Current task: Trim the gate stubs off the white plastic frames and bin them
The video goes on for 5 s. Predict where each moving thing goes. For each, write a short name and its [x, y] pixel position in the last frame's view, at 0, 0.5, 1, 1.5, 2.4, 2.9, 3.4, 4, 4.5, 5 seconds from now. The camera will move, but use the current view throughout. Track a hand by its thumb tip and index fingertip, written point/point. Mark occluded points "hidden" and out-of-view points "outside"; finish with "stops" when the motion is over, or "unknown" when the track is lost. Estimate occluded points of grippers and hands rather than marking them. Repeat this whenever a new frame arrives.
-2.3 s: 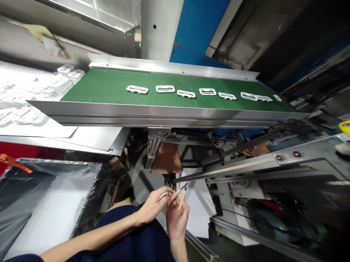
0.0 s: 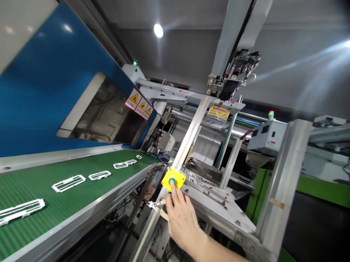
cutting pliers with tan handles: [159, 207] [160, 206] outside outside outside outside outside outside hidden hidden
right hand: [173, 217]/[166, 198] [171, 212]/[163, 198] outside unknown

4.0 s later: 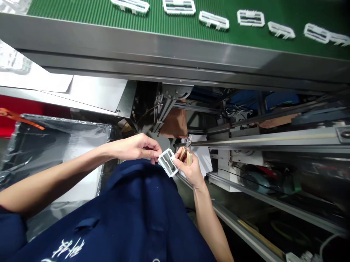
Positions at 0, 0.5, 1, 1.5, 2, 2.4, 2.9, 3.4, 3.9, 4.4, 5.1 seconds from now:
cutting pliers with tan handles: [187, 151] [183, 153] [182, 153] [183, 153] [183, 154] [183, 154] [182, 153] [179, 148] [185, 143] [184, 143] [179, 148]
white plastic frame: [169, 162] [166, 162] [165, 163] [166, 164] [166, 165] [165, 166] [164, 165] [164, 161] [166, 154] [165, 155] [162, 160]
left hand: [160, 156]/[161, 161] [158, 159]/[159, 164] [156, 158]/[157, 164] [156, 161]/[155, 165] [158, 161]/[155, 165] [153, 162]/[152, 166] [158, 154]/[154, 157] [160, 149]/[155, 155] [160, 143]/[157, 147] [160, 143]/[157, 148] [159, 147]/[155, 151]
right hand: [175, 159]/[177, 156] [173, 157]/[174, 154] [172, 159]/[173, 157] [172, 160]/[174, 157] [172, 160]/[175, 159] [171, 161]/[174, 159] [169, 161]/[172, 159] [168, 157]/[172, 155] [179, 146]/[176, 147] [176, 149]/[175, 149] [168, 158]/[171, 154]

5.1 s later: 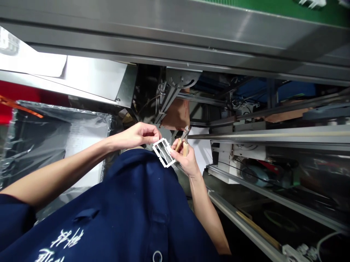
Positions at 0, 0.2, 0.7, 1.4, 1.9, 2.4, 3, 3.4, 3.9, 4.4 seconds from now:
cutting pliers with tan handles: [183, 141] [173, 147] [176, 160] [177, 161] [188, 157] [186, 154] [182, 156] [188, 151] [172, 148] [190, 149]
white plastic frame: [165, 153] [156, 157] [155, 163] [156, 165] [153, 163] [159, 157] [157, 160] [158, 159] [159, 143] [180, 136]
left hand: [161, 140]/[158, 144] [160, 146]/[159, 150] [158, 150]/[155, 155] [160, 152]/[157, 154] [166, 152]/[163, 155] [172, 152]/[174, 150] [173, 156]/[176, 159] [172, 152]/[177, 153] [162, 126]/[172, 129] unknown
right hand: [171, 151]/[174, 147] [162, 156]/[164, 153] [183, 165]/[178, 155] [190, 166]/[185, 160] [188, 161]/[194, 165] [189, 160]/[187, 153] [186, 159]/[183, 154] [187, 155]/[188, 157] [159, 153]/[168, 149] [195, 140]/[182, 143]

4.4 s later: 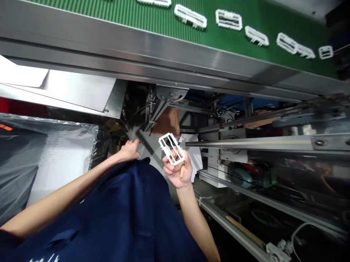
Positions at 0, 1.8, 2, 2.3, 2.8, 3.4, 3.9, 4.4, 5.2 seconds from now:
cutting pliers with tan handles: [181, 162] hidden [172, 150] [175, 146] [185, 136] [187, 145] [185, 150] [161, 172] [170, 174]
white plastic frame: [172, 149] hidden hidden outside [136, 150] [144, 148] [147, 145] [148, 146] [148, 159]
white plastic frame: hidden outside outside outside [161, 143] [164, 154] [165, 154] [154, 164] [145, 178]

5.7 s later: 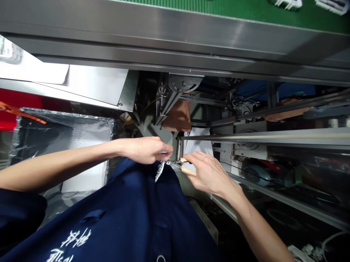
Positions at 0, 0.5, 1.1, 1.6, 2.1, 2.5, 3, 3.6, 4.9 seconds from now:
cutting pliers with tan handles: [183, 166] [194, 160] [193, 154] [188, 159] [190, 156] [183, 151] [204, 152] [199, 154] [180, 153]
white plastic frame: [161, 152] [162, 154] [154, 155] [156, 159] [156, 158] [159, 148] [157, 146] [154, 147] [163, 149]
white plastic frame: [160, 171] [160, 173] [159, 157] [160, 161] [161, 160] [168, 147] [186, 145] [181, 148] [165, 150]
left hand: [163, 157]/[162, 161] [171, 166]/[169, 163] [168, 138]/[176, 148] [169, 138]/[178, 152] [169, 137]/[179, 152] [166, 126]/[181, 132] [160, 127]/[173, 134] [160, 132]/[173, 135] [167, 132]/[168, 138]
right hand: [188, 170]/[184, 163] [194, 164]/[198, 166] [184, 157]/[186, 155] [187, 163]/[186, 156] [188, 159]/[190, 159] [173, 156]/[177, 155] [190, 154]/[194, 153] [185, 157]/[188, 155] [169, 158]/[173, 156]

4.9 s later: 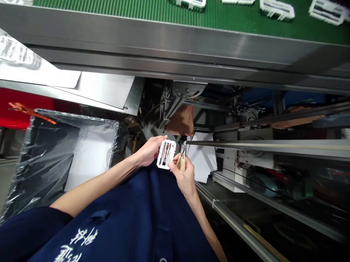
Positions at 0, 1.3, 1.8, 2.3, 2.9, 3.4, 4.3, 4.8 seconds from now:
cutting pliers with tan handles: [182, 159] hidden hidden [230, 140] [217, 148] [218, 150] [182, 162] [187, 172]
white plastic frame: [165, 154] outside [150, 20] [185, 111] [159, 143] [160, 146] [163, 142] [163, 155]
white plastic frame: [167, 155] outside [150, 21] [184, 113] [160, 144] [161, 147] [163, 143] [163, 156]
white plastic frame: hidden outside [165, 56] [188, 134] [188, 144] [187, 148] [170, 158] [166, 173]
left hand: [169, 136]/[170, 143] outside unknown

